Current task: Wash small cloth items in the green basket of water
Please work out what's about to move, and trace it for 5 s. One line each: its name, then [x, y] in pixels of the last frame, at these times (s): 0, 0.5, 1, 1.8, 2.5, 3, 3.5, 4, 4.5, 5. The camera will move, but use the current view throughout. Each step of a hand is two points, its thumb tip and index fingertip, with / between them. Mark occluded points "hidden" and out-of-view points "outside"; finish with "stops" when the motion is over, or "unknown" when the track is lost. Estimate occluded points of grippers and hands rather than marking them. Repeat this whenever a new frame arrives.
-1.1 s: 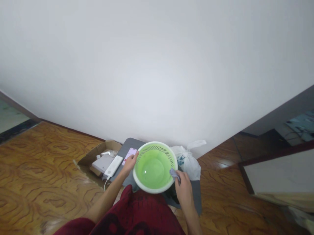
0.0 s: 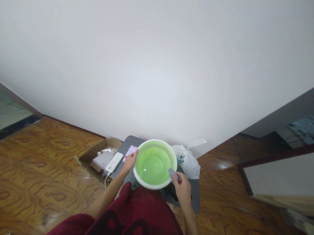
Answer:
small gray cloth: [172, 174] [175, 174] [176, 174] [176, 173] [175, 174] [176, 173] [176, 175] [158, 187] [176, 179] [164, 188]
right hand: [173, 173]/[174, 175] [176, 172]/[176, 177] [177, 172]/[178, 177] [176, 169]/[178, 179] [176, 172]/[177, 176] [176, 170]/[178, 172] [177, 173]/[178, 174] [162, 186]/[158, 185] [176, 179]/[177, 179] [165, 187]/[167, 188]

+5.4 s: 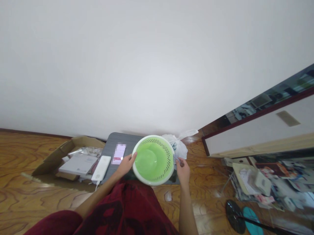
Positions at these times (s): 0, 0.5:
small gray cloth: [177, 161] [170, 172]
right hand: [178, 160]/[177, 159] [172, 173]/[168, 173]

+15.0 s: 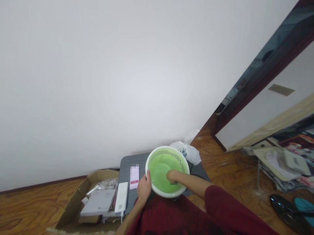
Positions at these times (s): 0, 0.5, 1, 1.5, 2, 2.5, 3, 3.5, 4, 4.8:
small gray cloth: hidden [166, 172] [187, 165] [180, 154] [162, 147] [160, 147] [158, 146] [183, 164] [182, 180] [147, 189]
right hand: [166, 180]/[167, 178] [170, 174]/[166, 174] [189, 167]/[185, 164] [182, 156]/[177, 153] [165, 147]/[160, 146] [143, 170]/[141, 173] [161, 148]/[157, 150] [188, 166]/[182, 165] [189, 180]/[181, 182] [151, 192]/[149, 192]

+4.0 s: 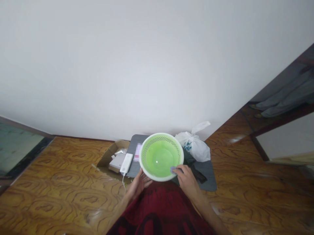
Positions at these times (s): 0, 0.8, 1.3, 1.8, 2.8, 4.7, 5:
small gray cloth: [173, 170] [139, 165] [158, 131] [170, 134] [143, 140] hidden hidden
left hand: [144, 167]/[149, 167] [144, 172]/[147, 172] [147, 172]/[148, 173] [148, 172]/[142, 165] [147, 173]/[147, 173] [149, 174]/[148, 173] [150, 175]/[148, 174]
right hand: [180, 172]/[172, 171] [141, 168]/[141, 168] [161, 134]/[158, 134] [172, 134]/[169, 133] [146, 143]/[145, 143] unknown

